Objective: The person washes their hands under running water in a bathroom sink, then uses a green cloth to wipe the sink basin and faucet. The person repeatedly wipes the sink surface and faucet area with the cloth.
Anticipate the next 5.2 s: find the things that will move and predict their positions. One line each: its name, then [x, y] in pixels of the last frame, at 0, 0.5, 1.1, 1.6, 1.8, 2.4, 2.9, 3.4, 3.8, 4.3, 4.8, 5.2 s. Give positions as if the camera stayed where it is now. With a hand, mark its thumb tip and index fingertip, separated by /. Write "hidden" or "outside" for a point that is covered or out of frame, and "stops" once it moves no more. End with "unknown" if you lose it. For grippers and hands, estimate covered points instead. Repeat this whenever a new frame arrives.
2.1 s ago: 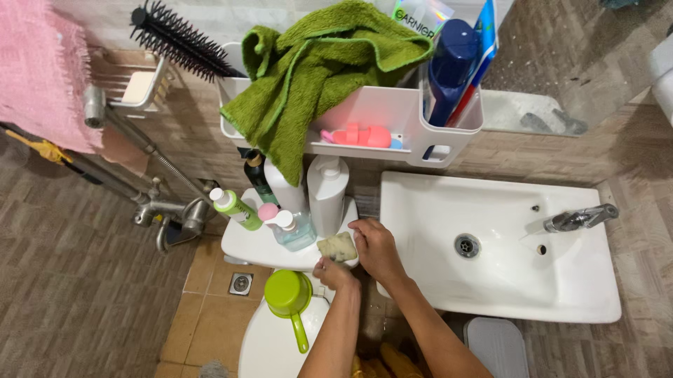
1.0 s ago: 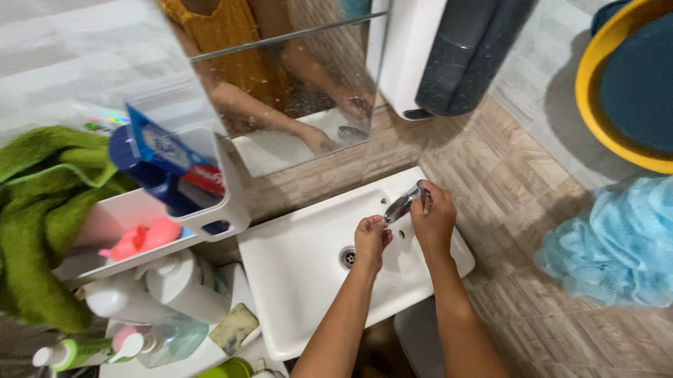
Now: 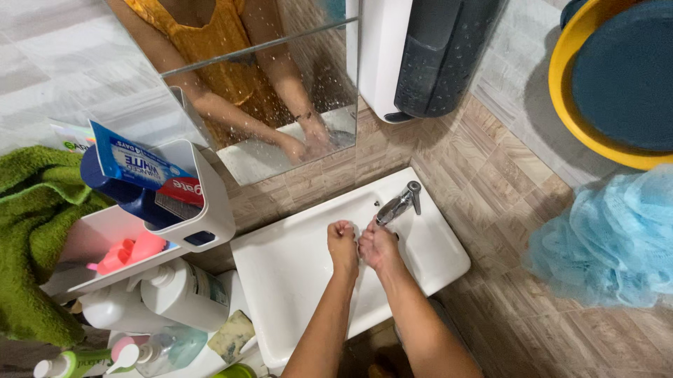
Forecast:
left hand: [347, 226]/[348, 225] [365, 226]/[370, 229] [371, 209]/[377, 220] [362, 218]/[369, 219] [335, 220]/[337, 221] [385, 187]/[388, 188] [377, 217]/[384, 230] [342, 226]/[346, 219] [264, 257]/[266, 245] [292, 247]/[296, 245] [356, 229]/[366, 231] [389, 219]/[395, 221]
right hand: [375, 216]/[371, 228] [365, 220]/[365, 230] [419, 186]/[414, 195] [374, 215]/[370, 221] [356, 214]/[356, 223] [392, 159]/[384, 166] [398, 233]/[392, 234] [372, 204]/[366, 210] [292, 218]/[283, 225] [323, 271]/[323, 263] [377, 224]/[378, 229] [426, 223]/[426, 230]

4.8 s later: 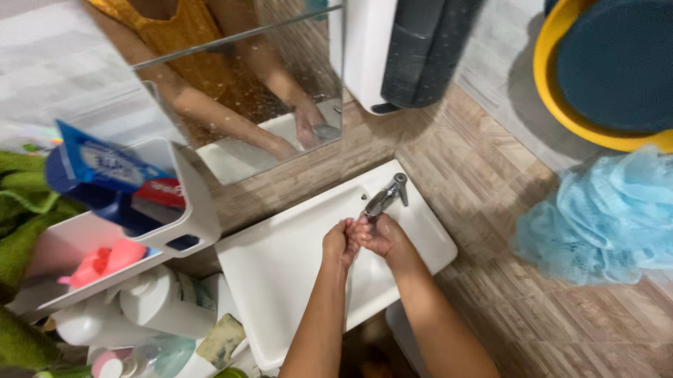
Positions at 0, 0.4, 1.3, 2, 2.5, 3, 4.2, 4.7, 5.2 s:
left hand: [342, 220]/[353, 221] [375, 208]/[381, 211] [362, 219]/[372, 222] [311, 260]/[314, 259] [328, 238]/[332, 238] [357, 218]/[362, 224] [254, 327]/[241, 297] [316, 302]/[307, 278] [347, 275]/[334, 241]
right hand: [363, 214]/[364, 219] [411, 211]/[412, 218] [364, 206]/[361, 212] [329, 323]/[330, 315] [361, 248]/[360, 244] [361, 210]/[360, 223] [240, 275]/[249, 243] [336, 286]/[328, 275] [353, 210]/[349, 221]

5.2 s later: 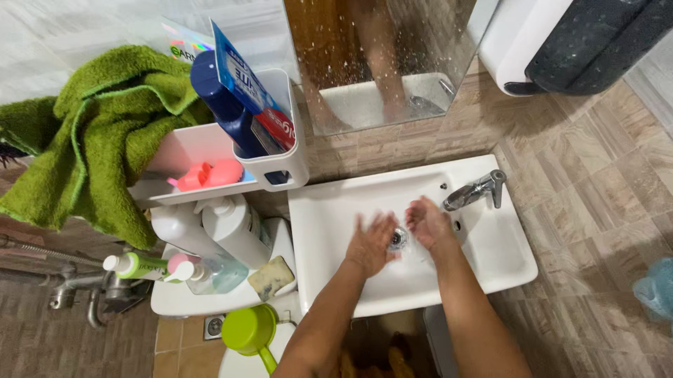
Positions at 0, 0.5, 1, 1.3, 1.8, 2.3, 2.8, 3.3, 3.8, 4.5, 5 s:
left hand: [399, 257]/[394, 221] [343, 235]/[340, 208] [379, 243]/[381, 225] [412, 193]/[414, 176] [443, 199]/[448, 204] [406, 206]/[416, 191] [335, 225]/[329, 193] [364, 241]/[366, 232] [312, 242]/[298, 215] [309, 252]/[304, 239] [345, 317]/[331, 283]
right hand: [420, 196]/[414, 205] [363, 199]/[352, 200] [413, 201]/[412, 206] [406, 172]/[399, 180] [474, 196]/[467, 191] [433, 188]/[427, 197] [342, 190]/[336, 197] [437, 193]/[435, 202] [321, 207]/[313, 219] [351, 226]/[337, 231] [390, 233]/[375, 237]

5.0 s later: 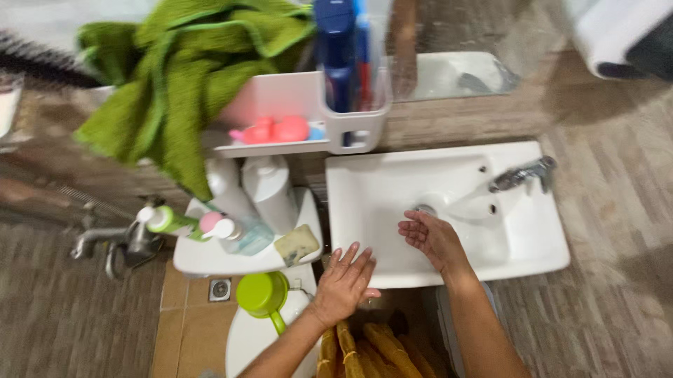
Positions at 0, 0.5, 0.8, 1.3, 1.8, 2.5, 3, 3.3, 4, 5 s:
left hand: [376, 289]/[366, 255] [448, 263]/[450, 246] [443, 205]/[449, 201] [479, 198]/[472, 189] [426, 180]/[425, 178] [486, 161]/[487, 177] [468, 158]/[475, 179] [458, 181]/[452, 188] [461, 177]/[470, 185] [472, 188]/[483, 189]
right hand: [423, 213]/[406, 217] [465, 175]/[454, 176] [454, 185]/[446, 195] [469, 210]/[472, 204] [448, 179]/[448, 186] [527, 154]/[522, 156] [519, 190]/[508, 188] [463, 190]/[457, 188] [494, 153]/[488, 159] [532, 147]/[532, 157]

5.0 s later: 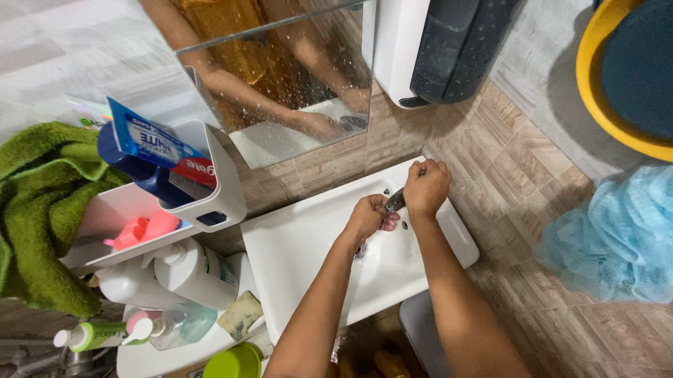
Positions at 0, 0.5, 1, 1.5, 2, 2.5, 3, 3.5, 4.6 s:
green cloth: [44, 205] [44, 205] [44, 205] [44, 205] [44, 205] [59, 207] [176, 277] [366, 234] [356, 230]
left hand: [383, 210]/[393, 209] [371, 206]/[365, 204] [322, 265]/[326, 260] [313, 290]/[315, 254] [155, 257]/[146, 238] [11, 191]/outside [131, 352]/outside [315, 247]/[311, 247] [315, 235]/[316, 239]
right hand: [415, 163]/[419, 171] [376, 195]/[375, 185] [342, 263]/[343, 257] [321, 287]/[317, 251] [212, 272]/[202, 253] [119, 241]/[93, 198] [228, 279]/[223, 258] [386, 211]/[386, 227] [393, 231]/[412, 198]

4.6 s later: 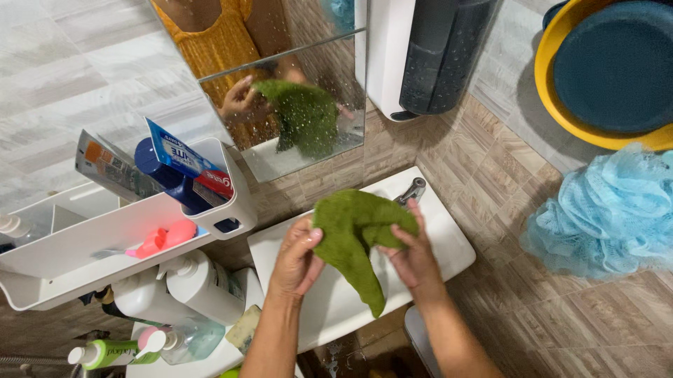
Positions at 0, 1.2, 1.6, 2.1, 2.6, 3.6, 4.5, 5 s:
green cloth: [357, 233] [419, 200] [403, 195] [403, 220] [394, 226] [430, 244] [444, 265] [442, 276]
left hand: [320, 232]/[322, 236] [375, 213]/[374, 210] [356, 204]/[356, 203] [357, 207]/[357, 206] [347, 217]/[349, 215] [357, 228]/[358, 227] [355, 235]/[356, 233] [371, 247]/[372, 246]
right hand: [392, 230]/[407, 201] [384, 181]/[396, 189] [370, 195]/[383, 202] [388, 212]/[391, 202] [389, 222]/[392, 213] [412, 231]/[423, 222] [419, 253]/[434, 250] [413, 260]/[429, 255]

